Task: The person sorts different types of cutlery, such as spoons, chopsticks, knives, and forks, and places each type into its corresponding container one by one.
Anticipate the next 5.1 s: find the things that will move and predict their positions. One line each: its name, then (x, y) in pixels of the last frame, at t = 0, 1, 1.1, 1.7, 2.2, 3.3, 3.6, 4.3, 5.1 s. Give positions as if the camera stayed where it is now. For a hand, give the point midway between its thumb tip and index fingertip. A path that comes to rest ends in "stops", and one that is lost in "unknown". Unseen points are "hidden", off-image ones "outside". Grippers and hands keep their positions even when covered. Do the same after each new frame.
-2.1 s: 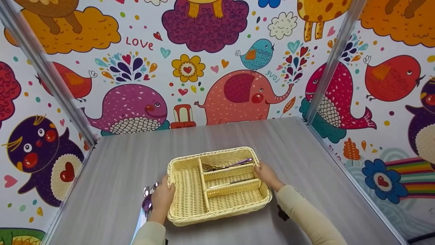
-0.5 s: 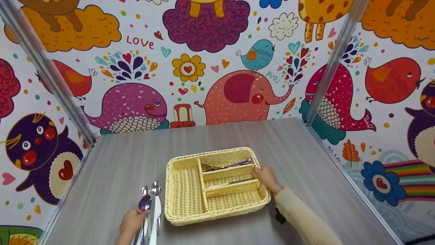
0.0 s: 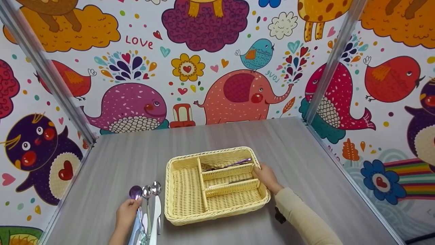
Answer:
purple metal spoon: (139, 210) (184, 187) (187, 188) (194, 191) stops
silver spoon: (148, 208) (148, 208) (148, 208) (148, 208) (148, 208) (148, 208) (148, 208) (150, 204) (157, 185)
left hand: (139, 205) (186, 181) (191, 182) (197, 192) (197, 192) (138, 199) unknown

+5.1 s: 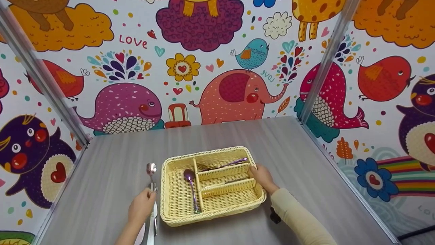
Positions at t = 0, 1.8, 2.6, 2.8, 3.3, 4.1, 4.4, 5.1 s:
silver spoon: (152, 186) (195, 188) stops
white plastic knife: (152, 224) (152, 224) (152, 224) (152, 224) (151, 221) (149, 217) (147, 209) (210, 187)
left hand: (151, 199) (194, 189) (142, 208) (149, 214) (151, 223) (150, 222) (148, 211) (211, 192)

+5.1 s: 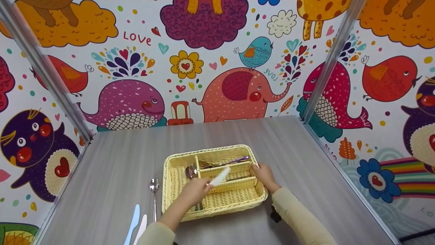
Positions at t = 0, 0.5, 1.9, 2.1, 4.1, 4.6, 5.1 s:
white plastic knife: (211, 184) (231, 195) (231, 202) stops
blue plastic knife: (133, 225) (133, 225) (133, 225) (133, 225) (134, 208) (181, 182) (224, 189)
left hand: (212, 189) (227, 200) (221, 189) (191, 177) (133, 216) (179, 186) (219, 192)

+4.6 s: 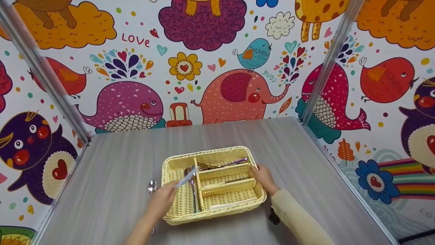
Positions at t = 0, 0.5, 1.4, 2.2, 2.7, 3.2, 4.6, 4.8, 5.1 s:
blue plastic knife: (179, 184) (223, 191) (226, 196) stops
pink plastic knife: (141, 231) (141, 231) (141, 231) (141, 231) (141, 231) (141, 231) hidden (135, 209) (158, 183)
left hand: (177, 188) (218, 194) (221, 207) (211, 187) (145, 206) (183, 120) unknown

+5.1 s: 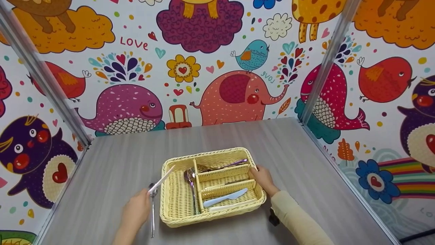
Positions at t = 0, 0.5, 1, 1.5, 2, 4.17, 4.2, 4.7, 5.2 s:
pink plastic knife: (156, 185) (218, 178) (237, 192) (237, 199) (234, 201) stops
silver spoon: (152, 209) (152, 209) (152, 209) (152, 209) (152, 209) (146, 198) (145, 196) (168, 175) hidden
left hand: (149, 197) (209, 184) (229, 196) (229, 204) (221, 188) (147, 199) (146, 197) (167, 176) unknown

